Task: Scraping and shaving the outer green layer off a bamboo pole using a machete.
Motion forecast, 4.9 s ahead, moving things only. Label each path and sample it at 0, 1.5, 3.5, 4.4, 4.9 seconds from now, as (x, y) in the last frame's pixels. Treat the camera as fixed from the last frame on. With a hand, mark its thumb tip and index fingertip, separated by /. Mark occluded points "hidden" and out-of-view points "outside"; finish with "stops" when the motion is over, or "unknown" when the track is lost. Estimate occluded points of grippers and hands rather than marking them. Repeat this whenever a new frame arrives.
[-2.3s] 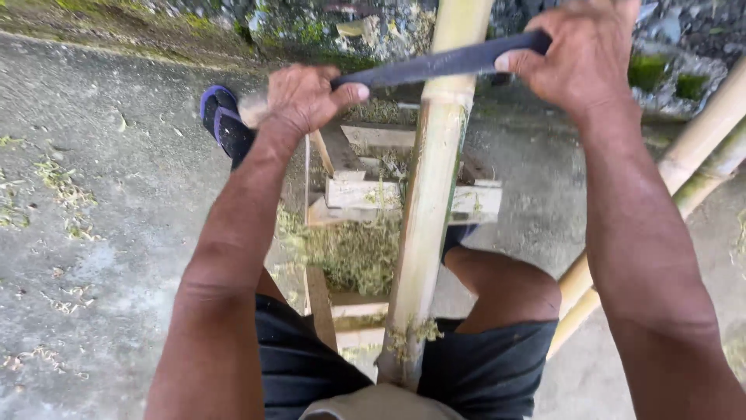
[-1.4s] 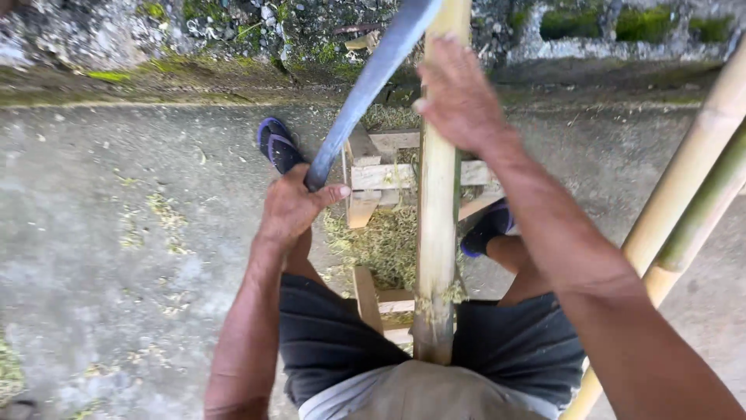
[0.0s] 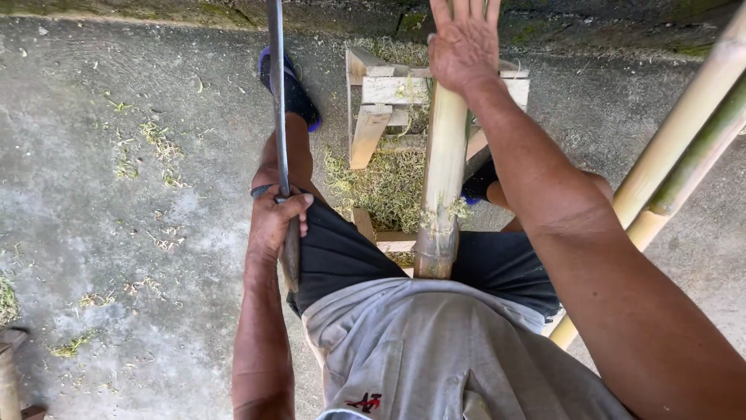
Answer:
machete with wooden handle: (280, 123) (313, 147) outside outside (429, 3)
partly shaved green bamboo pole: hidden (444, 99) (433, 138) stops
left hand: (308, 198)/(300, 199) (328, 205)/(318, 209) (390, 10)/(368, 23) outside outside

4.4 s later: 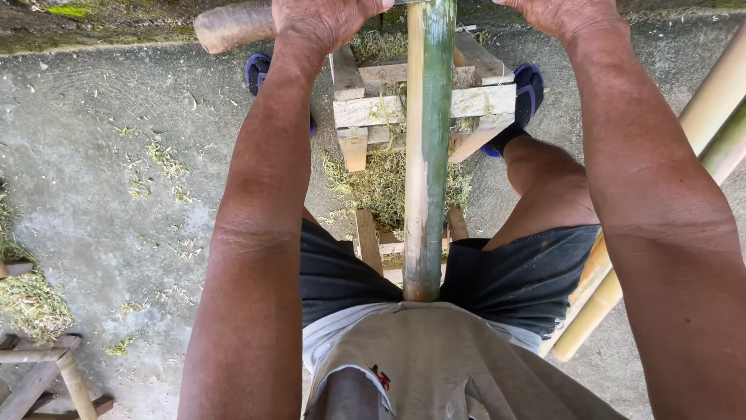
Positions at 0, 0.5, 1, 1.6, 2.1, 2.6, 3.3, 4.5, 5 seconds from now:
machete with wooden handle: (390, 2) (394, 18) (394, 57) outside (390, 89) (389, 17) (394, 162) (387, 18) (382, 27)
left hand: (391, 4)/(353, 3) (392, 14)/(355, 13) (388, 69)/(348, 77) (381, 13)/(339, 22) (376, 93)/(336, 110) (386, 28)/(349, 21) (384, 179)/(344, 184) (374, 44)/(334, 59) unknown
right hand: (495, 2)/outside (488, 15)/(518, 8) (489, 66)/(512, 35) unknown

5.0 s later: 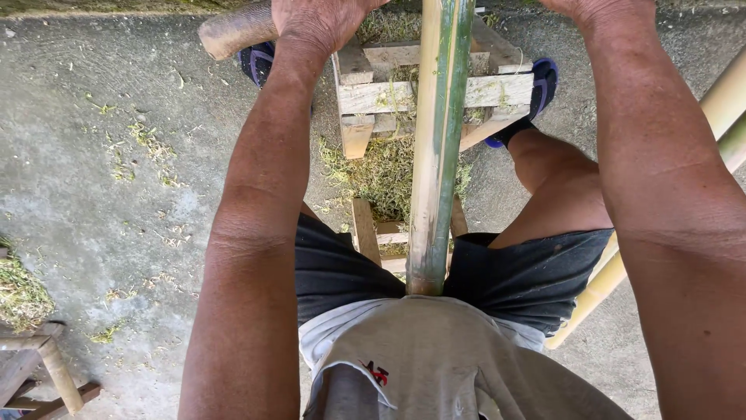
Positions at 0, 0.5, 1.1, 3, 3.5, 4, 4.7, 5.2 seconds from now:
machete with wooden handle: (407, 26) (400, 36) (407, 169) (413, 26) (399, 6) (408, 68) (401, 260) (411, 58)

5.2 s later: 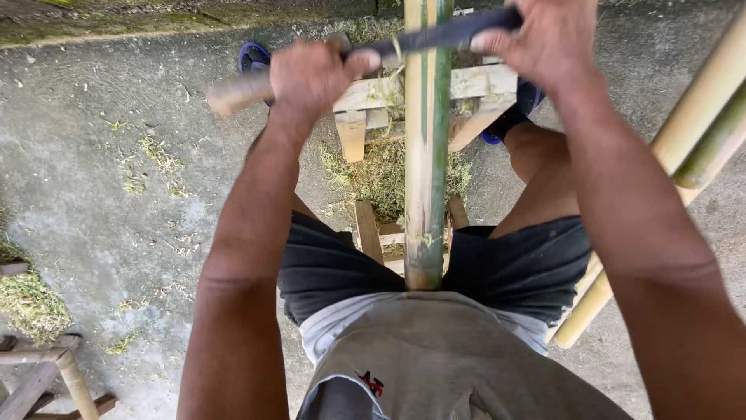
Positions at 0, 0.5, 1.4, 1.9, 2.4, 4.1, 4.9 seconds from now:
machete with wooden handle: (399, 47) (385, 32) (395, 234) (393, 82) (389, 77) (394, 171) (403, 113)
right hand: (473, 53)/(513, 41) (473, 44)/(512, 33) (462, 239)/(494, 219) (470, 103)/(501, 82) unknown

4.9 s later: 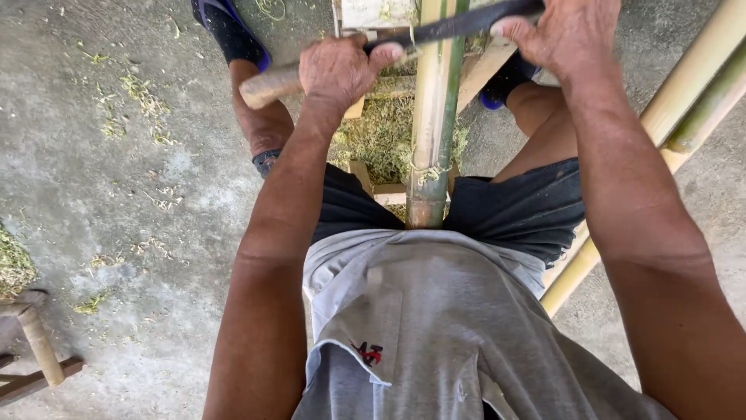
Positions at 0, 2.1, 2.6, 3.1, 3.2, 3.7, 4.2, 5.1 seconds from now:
machete with wooden handle: (420, 35) (417, 4) (412, 124) (419, 97) (424, 46) (415, 133) (423, 75) (385, 122)
left hand: (396, 58)/(362, 60) (403, 14)/(362, 26) (386, 139)/(349, 144) (389, 112)/(351, 127) (400, 65)/(359, 81) (396, 142)/(354, 154) (389, 99)/(348, 110) (360, 165)/(336, 162)

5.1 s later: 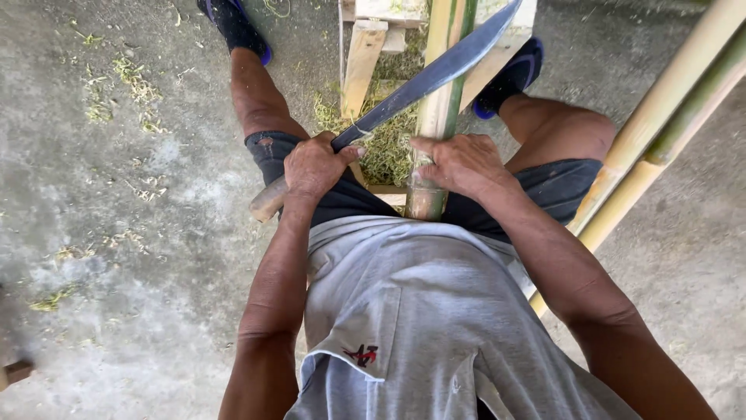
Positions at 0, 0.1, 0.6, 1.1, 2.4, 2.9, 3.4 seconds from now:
machete with wooden handle: (390, 108) (383, 111) (382, 112) (375, 118) outside outside outside
left hand: (363, 148)/(338, 146) (362, 148)/(338, 146) (360, 155)/(340, 147) (362, 152)/(339, 143) (369, 4)/(339, 35) outside outside
right hand: (416, 185)/(416, 138) (422, 175)/(418, 165) (473, 125)/(499, 93) (367, 90)/(368, 98) outside unknown

